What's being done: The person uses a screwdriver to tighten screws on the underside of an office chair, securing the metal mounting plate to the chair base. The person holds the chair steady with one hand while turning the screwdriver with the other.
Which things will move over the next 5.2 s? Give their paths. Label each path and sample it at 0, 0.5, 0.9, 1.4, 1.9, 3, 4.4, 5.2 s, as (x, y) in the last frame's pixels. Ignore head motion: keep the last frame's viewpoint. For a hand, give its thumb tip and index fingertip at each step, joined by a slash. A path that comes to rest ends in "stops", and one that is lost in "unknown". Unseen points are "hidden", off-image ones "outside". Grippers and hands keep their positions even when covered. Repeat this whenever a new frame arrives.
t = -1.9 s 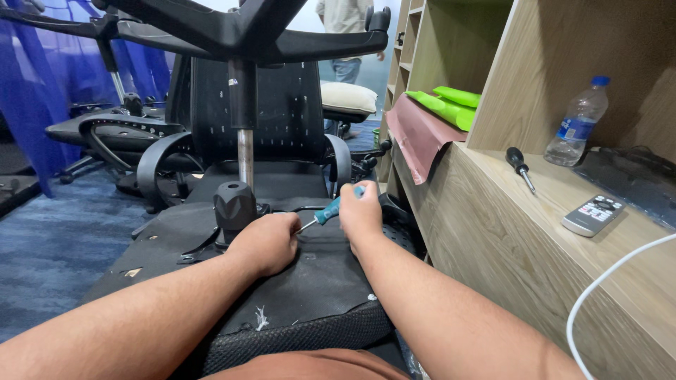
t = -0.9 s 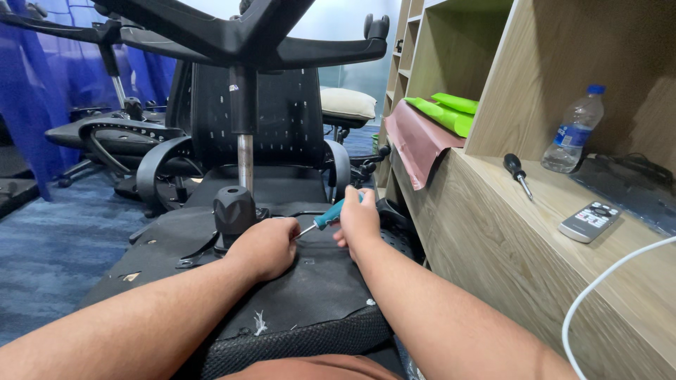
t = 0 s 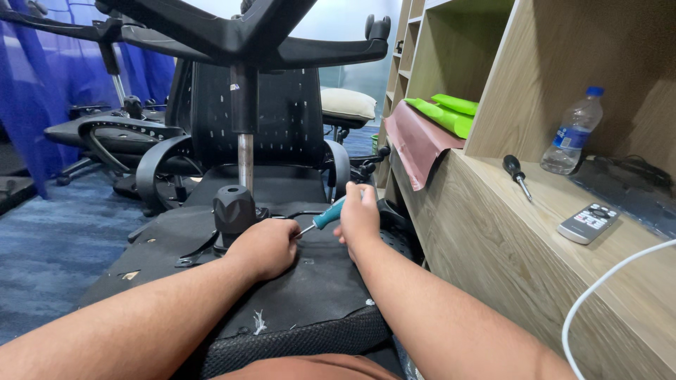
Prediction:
right hand: (352, 190)/(349, 194) (343, 190)/(352, 195) (337, 190)/(349, 192) (344, 188)/(351, 191) (346, 189)/(346, 189) (344, 186)/(351, 187) (347, 189)/(349, 190) (346, 192)/(350, 187)

